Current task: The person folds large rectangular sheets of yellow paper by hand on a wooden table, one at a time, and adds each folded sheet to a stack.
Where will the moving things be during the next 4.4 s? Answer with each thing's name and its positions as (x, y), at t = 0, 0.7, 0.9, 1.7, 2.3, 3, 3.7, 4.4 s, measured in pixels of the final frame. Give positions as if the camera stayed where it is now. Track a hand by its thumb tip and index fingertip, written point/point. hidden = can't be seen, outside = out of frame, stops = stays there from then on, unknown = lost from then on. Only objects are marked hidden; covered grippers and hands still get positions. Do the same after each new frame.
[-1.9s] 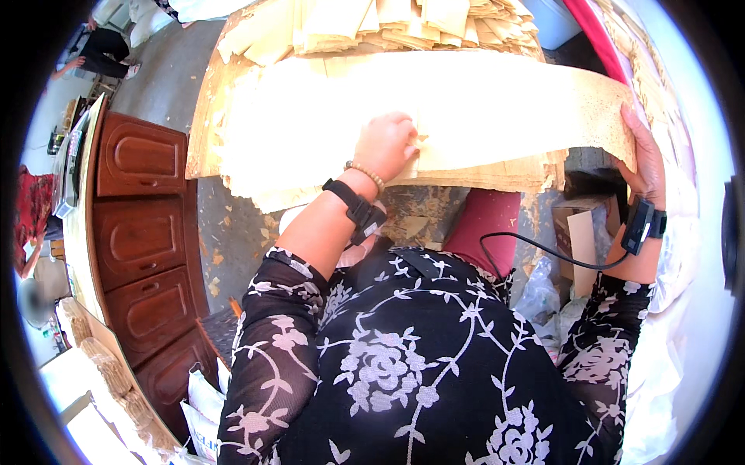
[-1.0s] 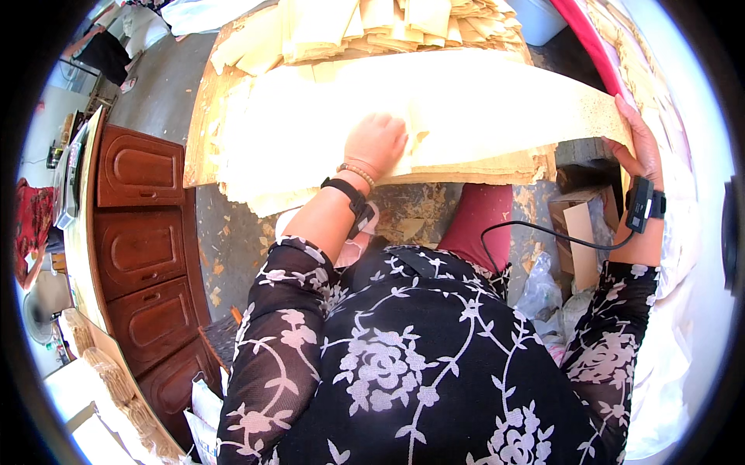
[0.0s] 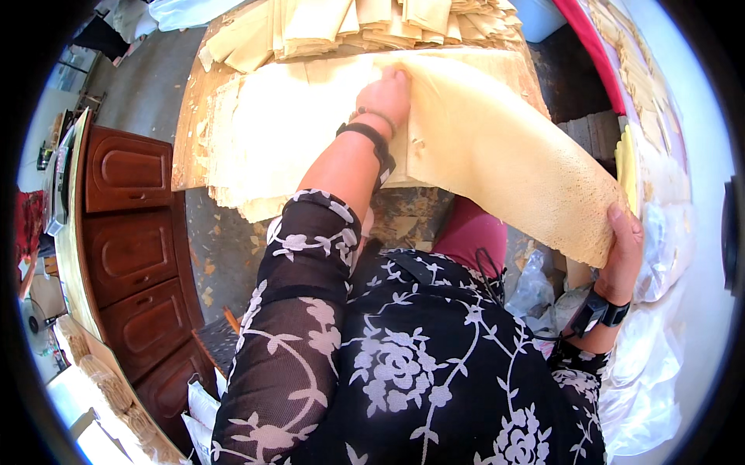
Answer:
large torn yellow paper sheet: (448, 126) (452, 125) (455, 130) (371, 161) (392, 121) (400, 113) (402, 112) (400, 103)
left hand: (399, 88)/(399, 78) (406, 79)/(398, 59) (406, 86)/(399, 62) (393, 187)/(391, 179) (287, 177)/(289, 168) (392, 166)/(396, 159) (398, 149)/(395, 152) (396, 138)/(395, 137)
right hand: (611, 209)/(599, 201) (628, 226)/(616, 213) (645, 183)/(632, 174) (451, 203)/(437, 201) (423, 198)/(407, 190) (407, 173)/(399, 177) (404, 168)/(397, 176) (401, 162)/(392, 178)

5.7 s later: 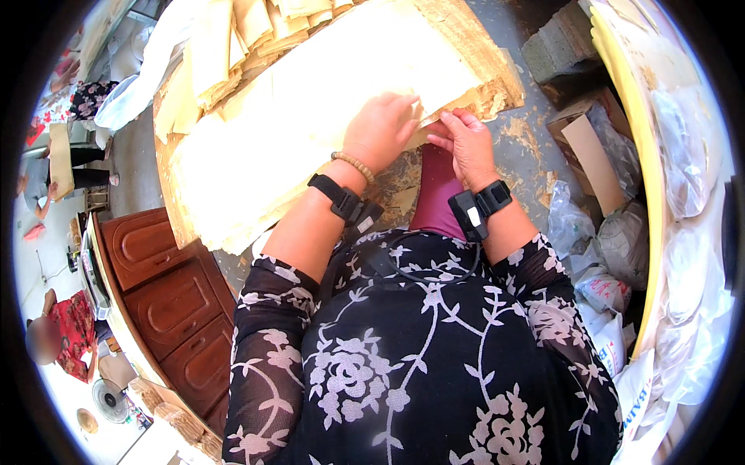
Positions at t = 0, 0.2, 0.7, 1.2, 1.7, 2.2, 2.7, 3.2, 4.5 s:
large torn yellow paper sheet: (332, 105) (330, 107) (327, 107) (340, 74) (314, 75) (337, 63) (301, 63) (284, 91) (232, 100)
left hand: (411, 121)/(414, 99) (415, 122)/(412, 102) (411, 110)/(404, 103) (367, 83)/(373, 87) (269, 66)/(282, 66) (321, 69)/(323, 66) (281, 76)/(292, 77) (247, 99)/(256, 94) (300, 73)/(298, 56)
right hand: (444, 110)/(439, 110) (441, 110)/(437, 108) (430, 107)/(424, 108) (408, 113)/(404, 117) (407, 118)/(401, 124) (392, 103)/(388, 128) (367, 107)/(366, 77) (343, 97)/(350, 70) (325, 109)/(326, 72)

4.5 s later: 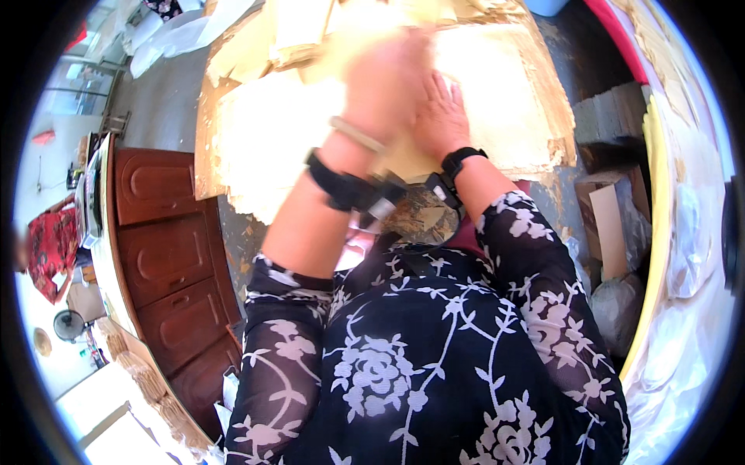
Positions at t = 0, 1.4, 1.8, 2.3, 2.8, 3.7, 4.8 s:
large torn yellow paper sheet: (338, 64) (295, 63) (287, 69) (306, 89) (372, 65) (382, 119) (383, 94)
left hand: (416, 68)/(419, 52) (382, 99)/(379, 92) (404, 89)/(394, 64) (425, 87)/(414, 61) (383, 104)/(375, 82) (246, 172)/(248, 167) (407, 109)/(402, 83)
right hand: (405, 109)/(417, 75) (409, 22)/(378, 32) outside outside (490, 44)/(500, 24) (524, 147)/(516, 140) (523, 83)/(506, 81)

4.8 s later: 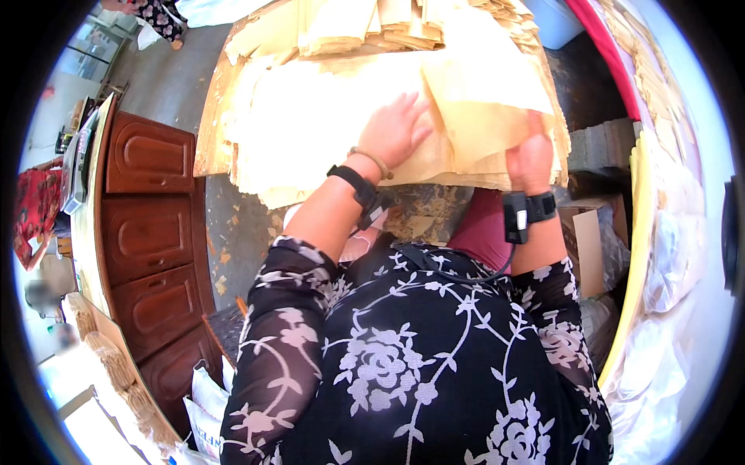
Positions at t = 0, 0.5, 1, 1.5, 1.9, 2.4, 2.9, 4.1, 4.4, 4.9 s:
large torn yellow paper sheet: (402, 99) (423, 102) (448, 101) (453, 100) (448, 103) (460, 99) (466, 96) (478, 127) (462, 151) (443, 139)
left hand: (424, 116)/(420, 92) (445, 146)/(444, 112) (444, 145)/(448, 119) (453, 147)/(458, 140) (448, 163)/(455, 158) (455, 140)/(463, 127) (462, 143)/(475, 130) (359, 93)/(386, 102) (359, 131)/(362, 125) (340, 119)/(343, 101)
right hand: (530, 107)/(513, 104) (560, 146)/(550, 136) (592, 144)/(582, 135) (473, 151)/(479, 157) (469, 140)/(480, 135) (496, 131)/(498, 127) (476, 114)/(482, 118) (436, 146)/(420, 138) (447, 219)/(438, 204) (529, 189)/(512, 189)

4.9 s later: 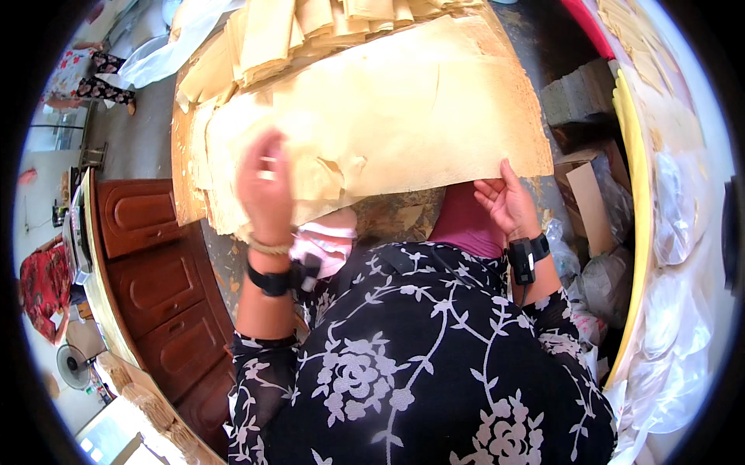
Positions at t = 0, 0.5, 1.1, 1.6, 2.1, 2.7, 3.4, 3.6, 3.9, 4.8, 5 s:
large torn yellow paper sheet: (402, 130) (386, 121) (337, 85) (367, 136) (347, 138) (314, 130) (309, 136) (312, 129) (301, 144) (303, 135) (292, 164)
left hand: (279, 147)/(277, 129) (502, 242)/(501, 203) (232, 206)/(215, 144) (301, 202)/(246, 175) (221, 197)/(238, 188) (229, 189)/(245, 175) (299, 154)/(280, 132) (300, 152)/(290, 135) (273, 166)/(278, 162) (246, 202)/(247, 198) (315, 219)/(319, 205)
right hand: (505, 161)/(487, 164) (542, 135)/(549, 108) (291, 189)/(287, 167) (524, 169)/(516, 165) (538, 135)/(527, 123) (265, 221)/(260, 214) (367, 148)/(374, 118) (367, 161)/(373, 138) (359, 179)/(353, 170) (376, 92)/(384, 80) (365, 166)/(337, 132)

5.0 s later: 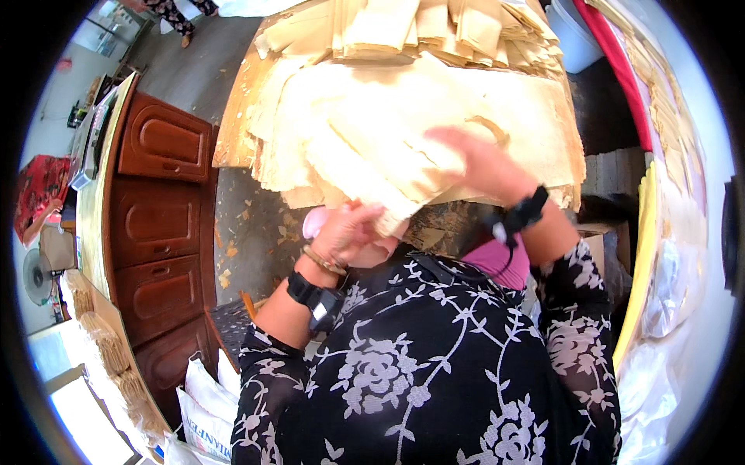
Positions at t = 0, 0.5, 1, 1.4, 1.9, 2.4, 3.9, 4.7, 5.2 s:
large torn yellow paper sheet: (378, 145) (461, 165) (460, 149) (454, 152) (461, 140) (453, 140) (399, 6) hidden hidden
large yellow paper sheet: (471, 110) (471, 110) (471, 110) (471, 110) (471, 110) (471, 110) (471, 110) (432, 143) (434, 137)
left hand: (380, 204)/(383, 194) (374, 180)/(399, 157) (402, 167)/(396, 160) (399, 172)/(388, 126) (431, 176)/(445, 151) (399, 129)/(391, 142) (424, 103)/(444, 87) (303, 157)/(286, 144) (301, 158)/(306, 167)
right hand: (442, 174)/(430, 134) (492, 214)/(484, 201) (500, 171)/(499, 171) (488, 172)/(506, 140) (491, 188)/(485, 167) (509, 134)/(509, 134) (542, 145)/(551, 127) (529, 155)/(538, 137) (513, 207)/(496, 211)

